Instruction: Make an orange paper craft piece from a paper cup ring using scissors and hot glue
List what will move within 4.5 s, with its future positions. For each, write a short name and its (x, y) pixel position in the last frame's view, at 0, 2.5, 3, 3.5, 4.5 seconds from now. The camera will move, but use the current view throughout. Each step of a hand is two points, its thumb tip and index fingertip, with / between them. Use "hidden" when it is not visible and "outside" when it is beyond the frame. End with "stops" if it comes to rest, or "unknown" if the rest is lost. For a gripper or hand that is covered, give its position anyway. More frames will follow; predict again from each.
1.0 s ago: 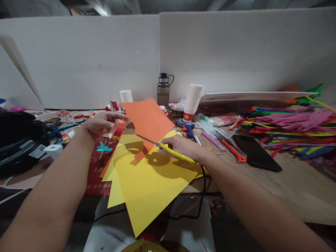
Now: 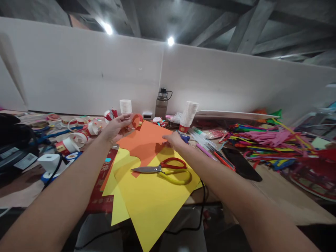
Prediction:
paper cup ring with orange paper: (136, 122) hidden (143, 127) stops
orange paper sheet: (146, 140) (214, 135) stops
right hand: (158, 134)/(162, 133) (234, 147)/(234, 147) (227, 158)/(246, 162) (227, 160)/(244, 162) (245, 165)/(243, 164)

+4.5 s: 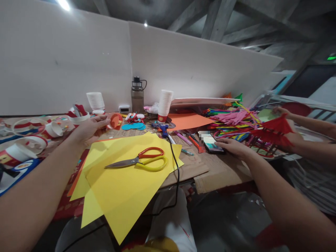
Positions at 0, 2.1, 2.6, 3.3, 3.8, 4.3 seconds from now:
paper cup ring with orange paper: (116, 121) (117, 123) (108, 119) (107, 113) (109, 110) (103, 112)
red and yellow scissors: (141, 160) (141, 160) (141, 160) (141, 160) (138, 159) (153, 138)
left hand: (112, 121)/(112, 116) (112, 123)/(113, 118) (106, 119)/(104, 115) (102, 112)/(100, 109) (103, 110)/(102, 108) (98, 110)/(95, 109)
right hand: (214, 143)/(213, 143) (215, 135)/(217, 142) (201, 139)/(219, 138) (194, 130)/(199, 124) (146, 160)/(137, 157) (152, 142)/(145, 129)

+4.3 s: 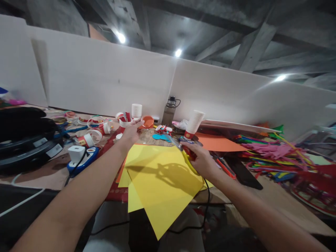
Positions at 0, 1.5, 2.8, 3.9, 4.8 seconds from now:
paper cup ring with orange paper: (148, 122) (164, 133) (160, 134) (134, 114) (135, 116)
red and yellow scissors: (187, 154) (178, 140) (178, 140) (176, 186) (163, 163)
yellow paper sheet: (164, 186) (164, 186) (164, 186) (165, 190) (161, 179)
left hand: (145, 121)/(143, 120) (161, 128)/(161, 130) (158, 128)/(159, 128) (127, 109)/(128, 111) (130, 110)/(129, 113)
right hand: (185, 157)/(180, 144) (171, 134)/(174, 131) (172, 131)/(173, 131) (179, 193)/(171, 175) (164, 170)/(164, 163)

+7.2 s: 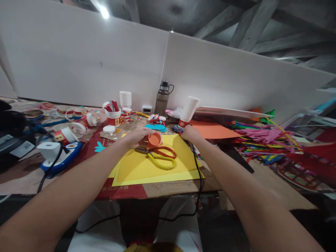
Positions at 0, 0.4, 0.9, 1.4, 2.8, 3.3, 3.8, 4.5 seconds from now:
paper cup ring with orange paper: (154, 139) (156, 143) (155, 139) (148, 123) (155, 127) stops
blue hot glue gun: (180, 130) (181, 128) (185, 120) (182, 118) (173, 124) stops
left hand: (156, 131)/(155, 134) (160, 136)/(155, 138) (157, 132)/(156, 134) (143, 118)/(147, 118) (149, 120)/(154, 119) stops
right hand: (181, 135)/(184, 131) (181, 132)/(184, 132) (183, 126)/(182, 125) (175, 126)/(175, 121) (169, 133)/(168, 125) stops

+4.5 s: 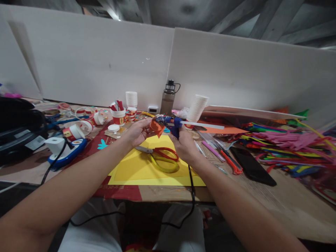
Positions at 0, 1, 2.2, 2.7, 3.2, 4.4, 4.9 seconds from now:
paper cup ring with orange paper: (157, 127) (157, 125) (158, 122) (159, 122) (158, 120) (160, 122) (160, 122)

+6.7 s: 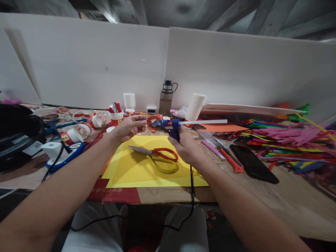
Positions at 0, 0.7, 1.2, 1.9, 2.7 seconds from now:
blue hot glue gun: (171, 126) (175, 124) (175, 125) (177, 124) (178, 123)
right hand: (170, 137)/(168, 128) (172, 133)/(174, 125) (172, 134)/(172, 127) (172, 132)/(174, 125) (173, 132)/(174, 125)

